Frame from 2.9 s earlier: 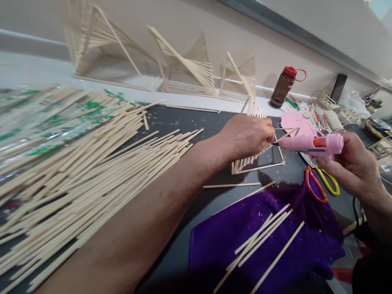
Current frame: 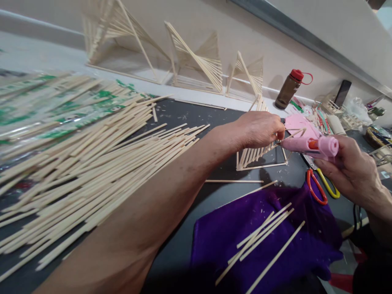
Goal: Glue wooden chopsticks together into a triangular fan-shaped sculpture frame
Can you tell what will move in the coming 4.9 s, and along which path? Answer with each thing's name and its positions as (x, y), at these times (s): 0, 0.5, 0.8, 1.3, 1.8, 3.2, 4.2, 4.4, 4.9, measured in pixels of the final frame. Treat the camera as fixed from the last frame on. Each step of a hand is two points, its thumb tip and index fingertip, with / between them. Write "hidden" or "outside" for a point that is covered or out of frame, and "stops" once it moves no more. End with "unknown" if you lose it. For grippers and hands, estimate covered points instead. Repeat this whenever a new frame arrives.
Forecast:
pink hot glue gun: (315, 145) (316, 148) (317, 150) (315, 153) (349, 124) (314, 143) hidden hidden hidden
right hand: (316, 163)/(317, 148) (315, 165)/(317, 149) (318, 166)/(318, 150) (318, 169)/(317, 155) (344, 130)/(340, 133) (320, 147)/(318, 142) (299, 139)/(294, 131) (297, 137)/(294, 124) (296, 137)/(291, 127)

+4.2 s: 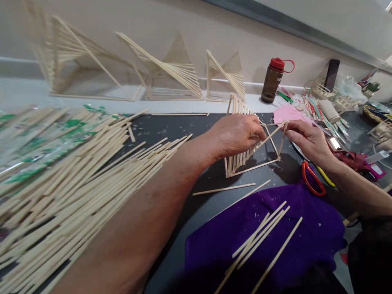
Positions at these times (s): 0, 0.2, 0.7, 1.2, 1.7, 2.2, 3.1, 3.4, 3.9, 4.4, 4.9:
fan-shaped chopstick sculpture frame: (251, 143) (251, 143) (250, 144) (251, 144) (253, 132) (254, 133) (251, 141) (246, 141) (252, 139) (247, 143) (245, 141)
left hand: (257, 138)/(263, 142) (258, 138)/(264, 143) (259, 138)/(263, 144) (252, 136)/(260, 138) (256, 147)/(254, 142) (259, 146)/(255, 147) (236, 135)/(236, 136) (232, 129)/(235, 122) (221, 146)/(220, 140) (223, 159)/(224, 153) (220, 160)/(227, 153)
right hand: (285, 134)/(279, 126) (283, 133)/(279, 118) (282, 132)/(275, 122) (282, 132)/(275, 122) (281, 132)/(273, 124) (281, 133)/(271, 125) (276, 143)/(272, 135) (268, 161)/(257, 143) (284, 149)/(274, 135) (278, 139)/(272, 132) (273, 136)/(265, 137)

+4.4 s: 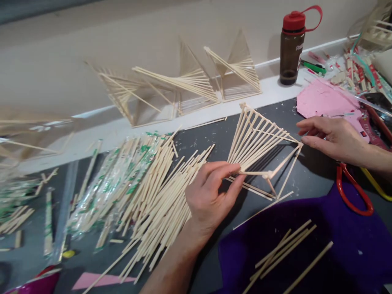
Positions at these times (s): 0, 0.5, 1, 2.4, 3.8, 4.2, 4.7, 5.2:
fan-shaped chopstick sculpture frame: (263, 151) (260, 149) (260, 149) (259, 150) (265, 138) (265, 138) (264, 140) (263, 148)
wooden chopstick: hidden hidden hidden hidden (253, 185) (257, 190) (252, 191) (283, 194)
left hand: (239, 173)/(239, 168) (237, 173)/(241, 168) (237, 174)/(241, 169) (236, 172)/(241, 168) (228, 182)/(236, 176) (232, 194)/(239, 195) (233, 200)/(235, 199) (266, 231)/(269, 220)
right hand: (302, 139)/(294, 129) (296, 134)/(287, 134) (295, 136)/(284, 139) (287, 143)/(277, 124) (294, 134)/(296, 139) (297, 136)/(297, 141) (301, 140)/(296, 139) (319, 217)/(301, 212)

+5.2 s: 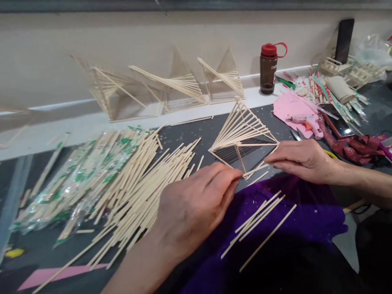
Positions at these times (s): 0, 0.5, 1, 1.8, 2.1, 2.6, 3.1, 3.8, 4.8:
wooden chopstick: (256, 169) (257, 206) (254, 201) stops
wooden chopstick: hidden hidden hidden (173, 208) (176, 224) stops
wooden chopstick: hidden hidden hidden hidden hidden (184, 192) (204, 217) (198, 231) (198, 231)
left hand: (239, 179)/(242, 177) (241, 222)/(239, 229) (184, 214)/(182, 227) (175, 223)/(178, 208) (158, 230)/(170, 212) (167, 222)/(172, 218) (182, 229)/(189, 227) (128, 232)/(142, 218) (168, 222)/(174, 223)
right hand: (274, 168)/(265, 171) (275, 193)/(277, 197) (278, 186)/(277, 190) (275, 189)/(274, 190) stops

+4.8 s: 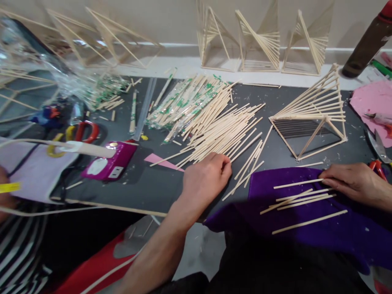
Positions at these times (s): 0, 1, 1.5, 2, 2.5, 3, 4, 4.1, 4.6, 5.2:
wooden chopstick: (245, 148) (270, 148) (329, 163) (320, 114) (307, 118) (302, 122) (305, 125) (304, 125) (308, 124) (310, 123)
left hand: (225, 162)/(226, 165) (242, 173)/(247, 171) (293, 179)/(301, 184) (284, 116)/(286, 110) (285, 116)/(281, 109) (280, 120)/(277, 115) (281, 124)/(284, 116) (282, 125)/(283, 117) (287, 119)/(287, 117) (291, 119)/(291, 118)
right hand: (325, 181)/(320, 183) (339, 179)/(326, 177) (377, 151)/(360, 152) (370, 113)/(361, 118) (340, 123)/(334, 127) (337, 127)/(330, 131) stops

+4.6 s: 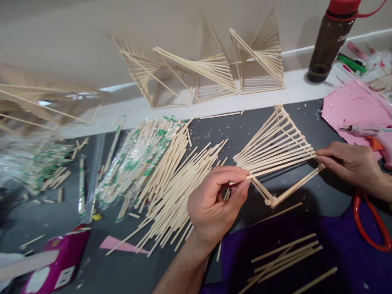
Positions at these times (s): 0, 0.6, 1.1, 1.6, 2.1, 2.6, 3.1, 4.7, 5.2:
wooden chopstick: (279, 167) (280, 167) (281, 167) (193, 184) hidden outside outside hidden hidden
left hand: (246, 179)/(245, 180) (250, 180)/(247, 185) (247, 178)/(249, 180) (159, 201)/(140, 213) unknown
right hand: (319, 157)/(313, 159) (319, 157)/(313, 160) (320, 156)/(313, 157) (379, 157)/(364, 150) unknown

